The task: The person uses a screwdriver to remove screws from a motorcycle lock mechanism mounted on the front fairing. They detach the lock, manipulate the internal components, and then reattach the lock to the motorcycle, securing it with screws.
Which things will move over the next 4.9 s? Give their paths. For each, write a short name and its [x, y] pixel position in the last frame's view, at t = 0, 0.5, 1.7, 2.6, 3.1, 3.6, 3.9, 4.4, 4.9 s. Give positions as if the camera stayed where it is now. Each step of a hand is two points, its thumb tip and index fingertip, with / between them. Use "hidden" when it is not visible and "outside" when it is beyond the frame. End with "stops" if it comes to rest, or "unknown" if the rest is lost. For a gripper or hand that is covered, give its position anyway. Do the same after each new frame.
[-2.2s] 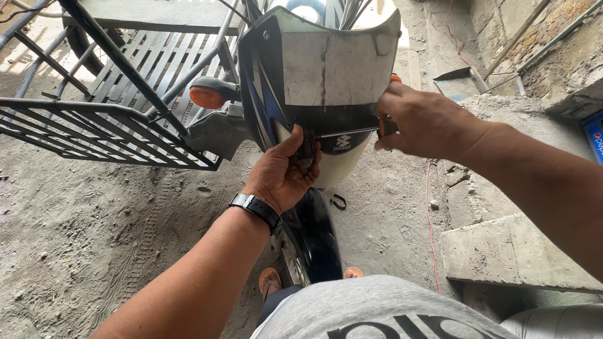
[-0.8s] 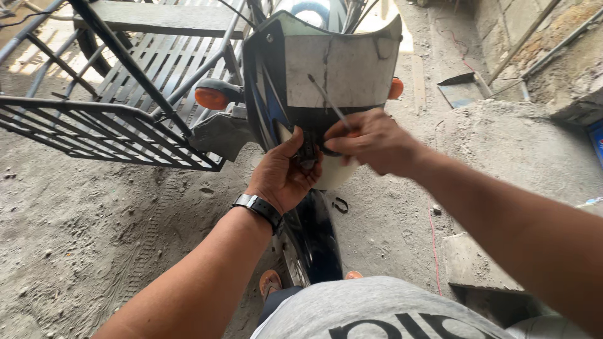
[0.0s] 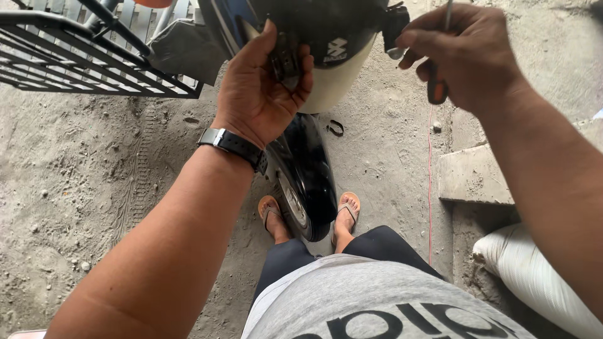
screwdriver with orange and black handle: [446, 28] [448, 30] [355, 68] [336, 97] [323, 85] [319, 71] [319, 67] [295, 24] [285, 32]
small black ribbed lock unit: [286, 62] [283, 65] [260, 57] [254, 75] [260, 77] [264, 78] stops
left hand: [267, 26]/[288, 36] [271, 38]/[285, 45] [250, 27]/[260, 48] [234, 63]/[257, 72] [242, 66]/[264, 74] [246, 64]/[266, 73] [247, 65]/[269, 68] [247, 61]/[264, 65] [249, 57]/[265, 61]
right hand: [407, 36]/[407, 34] [405, 39]/[405, 40] [328, 87]/[327, 86] [310, 116]/[311, 116] [294, 101]/[293, 92] [290, 84]/[291, 75] [288, 80]/[291, 73] [285, 41]/[282, 33] [277, 41]/[279, 35]

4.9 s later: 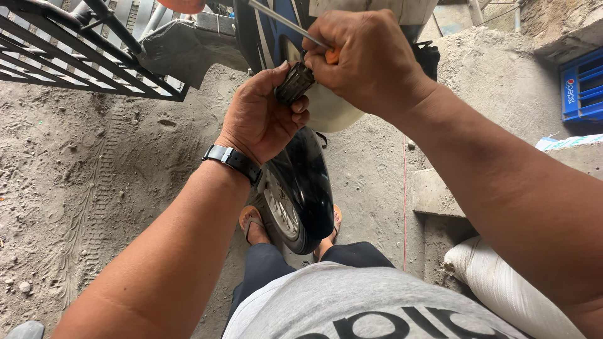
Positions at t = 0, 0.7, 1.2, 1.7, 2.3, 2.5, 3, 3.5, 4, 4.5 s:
screwdriver with orange and black handle: [323, 47] [330, 44] [333, 40] [322, 57] [327, 54] [335, 51] [345, 39] [346, 41] [344, 42] [354, 48]
left hand: [282, 65]/[296, 71] [284, 62]/[296, 71] [280, 59]/[289, 70] [286, 59]/[296, 69] [288, 58]/[297, 70] [286, 63]/[299, 73] [290, 74]/[305, 71] [290, 79]/[301, 67] [292, 80]/[298, 65] [292, 85]/[289, 65]

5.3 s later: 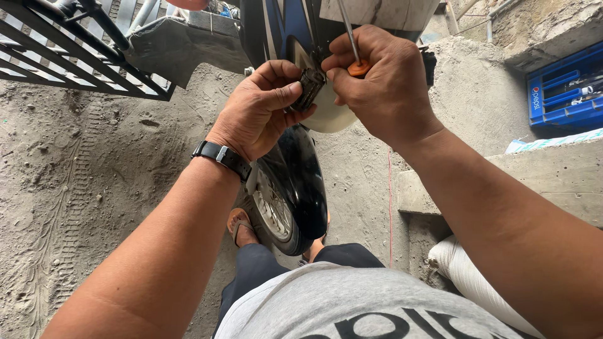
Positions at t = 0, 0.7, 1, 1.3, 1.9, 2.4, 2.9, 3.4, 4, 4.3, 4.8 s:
screwdriver with orange and black handle: [357, 59] [369, 52] [369, 53] [368, 64] [369, 73] [377, 80] [380, 80] [385, 81] [404, 84] [418, 85] [420, 89]
left hand: [298, 83]/[297, 72] [286, 77]/[298, 68] [288, 80]/[301, 67] [281, 76]/[301, 68] [284, 77]/[303, 72] [281, 65]/[301, 76] [277, 68]/[288, 72] [288, 89]/[279, 85] [316, 45]/[302, 53] [312, 39]/[308, 50] [257, 45]/[258, 64]
right hand: [331, 68]/[332, 52] [337, 63]/[341, 49] [337, 65]/[341, 52] [336, 75]/[339, 64] [336, 86]/[339, 73] [343, 93]/[347, 81] [346, 93]/[349, 83] [351, 94]/[354, 83] [369, 96]/[370, 87] [383, 97]/[382, 89] [387, 102]/[384, 94]

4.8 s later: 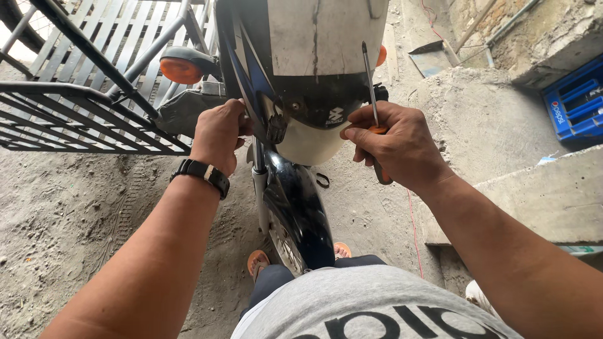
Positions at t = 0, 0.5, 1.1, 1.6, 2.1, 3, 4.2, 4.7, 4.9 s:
screwdriver with orange and black handle: [375, 119] [373, 122] [364, 123] [360, 119] [351, 127] [327, 133] [329, 126] stops
small black ribbed lock unit: [276, 128] [276, 128] [276, 121] [275, 128] [279, 127] [298, 125] [303, 119] stops
left hand: [243, 102]/[245, 116] [261, 122]/[260, 103] [292, 133]/[266, 114] [276, 122]/[267, 113] [274, 119]/[276, 108] [293, 107]/[299, 95] [299, 118]/[297, 109] [300, 118]/[295, 109] [295, 110]/[291, 110]
right hand: [347, 133]/[347, 127] [346, 139]/[346, 133] [338, 141]/[338, 134] [334, 139]/[335, 129] [328, 145]/[326, 139] [296, 140]/[306, 125] [297, 135]/[304, 126] stops

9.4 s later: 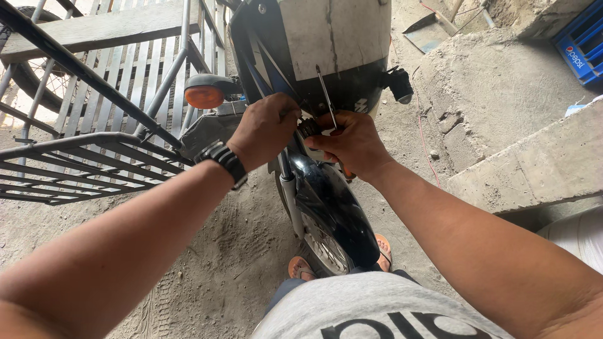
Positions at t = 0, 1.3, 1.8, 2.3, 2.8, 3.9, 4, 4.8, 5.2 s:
small black ribbed lock unit: [309, 127] [313, 124] [313, 124] [303, 133] [304, 136] [311, 124] [310, 127] [300, 136] [299, 140]
left hand: [294, 112]/[295, 110] [296, 105]/[294, 107] [296, 113]/[295, 111] [300, 177]/[299, 182] [294, 173]/[294, 178] [298, 111]/[293, 106] [296, 112]/[296, 106] [285, 120]/[279, 108] [292, 123]/[276, 103]

